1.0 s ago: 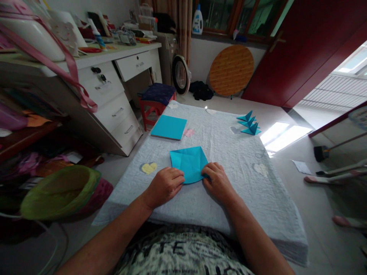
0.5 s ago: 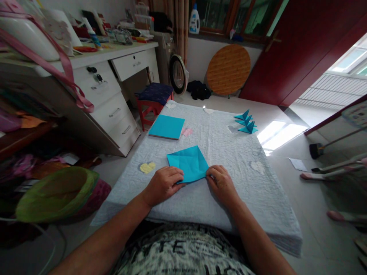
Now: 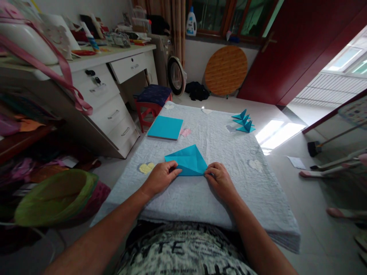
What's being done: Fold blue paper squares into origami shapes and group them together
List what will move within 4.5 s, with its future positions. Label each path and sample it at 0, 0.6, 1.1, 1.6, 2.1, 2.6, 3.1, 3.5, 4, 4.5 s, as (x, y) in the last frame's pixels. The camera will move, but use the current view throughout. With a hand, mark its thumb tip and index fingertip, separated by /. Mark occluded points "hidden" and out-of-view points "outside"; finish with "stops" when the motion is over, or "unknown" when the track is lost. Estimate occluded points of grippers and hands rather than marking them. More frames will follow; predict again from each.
left hand: (182, 170)/(175, 175) (179, 171)/(175, 176) (179, 168)/(175, 173) (178, 167)/(175, 173) (178, 167)/(175, 173) (178, 167)/(175, 171) (181, 170)/(184, 171) (193, 193)/(194, 173) (196, 196)/(195, 175) (199, 202)/(199, 177)

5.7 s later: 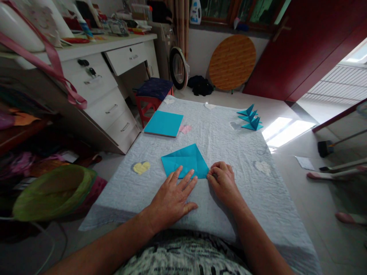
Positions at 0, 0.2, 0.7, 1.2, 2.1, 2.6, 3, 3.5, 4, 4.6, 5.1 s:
creased blue origami paper: (186, 162) (186, 162) (189, 158) (190, 157) stops
right hand: (209, 175)/(208, 179) (209, 174)/(208, 178) (214, 167)/(213, 170) (216, 166)/(216, 166) (216, 168)/(215, 165) (217, 166)/(216, 170) (218, 166)/(217, 170) (215, 167)/(214, 169) (215, 167)/(214, 171) (224, 167)/(221, 166) (216, 167)/(217, 155)

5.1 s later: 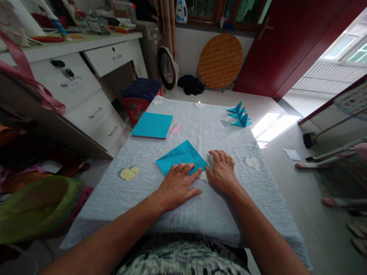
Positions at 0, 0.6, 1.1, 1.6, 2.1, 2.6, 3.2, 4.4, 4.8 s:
creased blue origami paper: (183, 158) (182, 157) (181, 160) (181, 160) (182, 161) (181, 163) (181, 154) (190, 159) (193, 158)
left hand: (199, 191)/(202, 170) (199, 190)/(202, 170) (178, 208)/(178, 182) (170, 198)/(172, 184) (166, 197)/(171, 186) (165, 164)/(175, 152) (165, 165)/(172, 156) (181, 147)/(186, 141) (170, 147)/(177, 143)
right hand: (208, 166)/(208, 153) (205, 169)/(199, 170) (191, 178)/(192, 180) (182, 196)/(180, 177) (217, 177)/(215, 171) (192, 176)/(184, 155) (204, 173)/(198, 172) (198, 177)/(195, 180) (202, 175)/(198, 181)

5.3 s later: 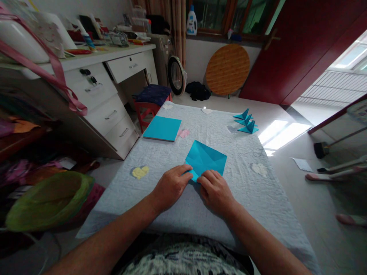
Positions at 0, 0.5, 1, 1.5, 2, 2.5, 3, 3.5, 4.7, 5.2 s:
creased blue origami paper: (205, 161) (198, 164) (196, 163) stops
left hand: (188, 178)/(193, 179) (178, 174)/(183, 176) (178, 177)/(179, 177) (176, 174)/(178, 176) (178, 172)/(176, 175) (176, 173)/(175, 175) (176, 173)/(176, 175) (176, 173)/(175, 175) (166, 170)/(166, 173) (180, 188)/(183, 176)
right hand: (202, 183)/(197, 186) (199, 189)/(191, 183) (199, 181)/(196, 184) (203, 174)/(204, 178) (203, 170)/(205, 175) (205, 168)/(207, 173) (205, 167)/(209, 168) (203, 169)/(201, 173) (185, 194)/(183, 175) (184, 194)/(183, 174)

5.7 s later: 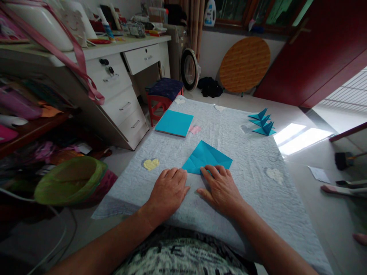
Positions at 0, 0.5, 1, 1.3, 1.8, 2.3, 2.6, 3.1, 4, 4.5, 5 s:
left hand: (187, 185)/(188, 176) (199, 190)/(203, 173) (202, 187)/(202, 172) (196, 190)/(194, 172) (191, 172)/(189, 168) (190, 169)/(187, 169) (188, 169)/(187, 170) (191, 173)/(195, 167) (188, 193)/(187, 170) (189, 189)/(191, 170) (202, 198)/(202, 175)
right hand: (196, 189)/(199, 170) (196, 190)/(199, 171) (199, 186)/(200, 171) (199, 187)/(200, 170) (202, 172)/(201, 164) (203, 168)/(204, 168) (202, 167)/(203, 168) (203, 167)/(204, 166) (203, 168)/(204, 167) (203, 167)/(204, 167) (210, 165)/(211, 165)

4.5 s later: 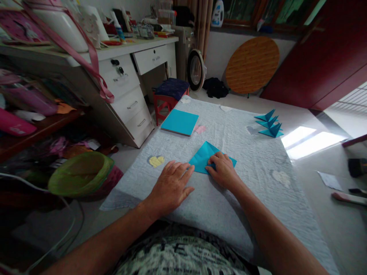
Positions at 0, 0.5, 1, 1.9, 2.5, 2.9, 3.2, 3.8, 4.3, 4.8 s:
creased blue origami paper: (209, 158) (210, 159) (211, 160) (212, 160) (211, 160) (212, 160) (211, 160) (212, 162) (212, 160) (218, 159)
left hand: (193, 187)/(196, 168) (206, 197)/(206, 174) (204, 197)/(206, 178) (203, 193)/(204, 174) (203, 193)/(205, 171) (201, 192)/(204, 172) (202, 192)/(203, 174) (192, 187)/(193, 171) (208, 175)/(218, 168) (197, 169)/(204, 172)
right hand: (207, 167)/(208, 166) (214, 165)/(216, 164) (206, 182)/(199, 174) (206, 182)/(202, 172) (204, 189)/(204, 169) (203, 189)/(202, 170) (215, 193)/(213, 177) (229, 183)/(228, 178) (223, 178)/(220, 179) (232, 179)/(228, 176)

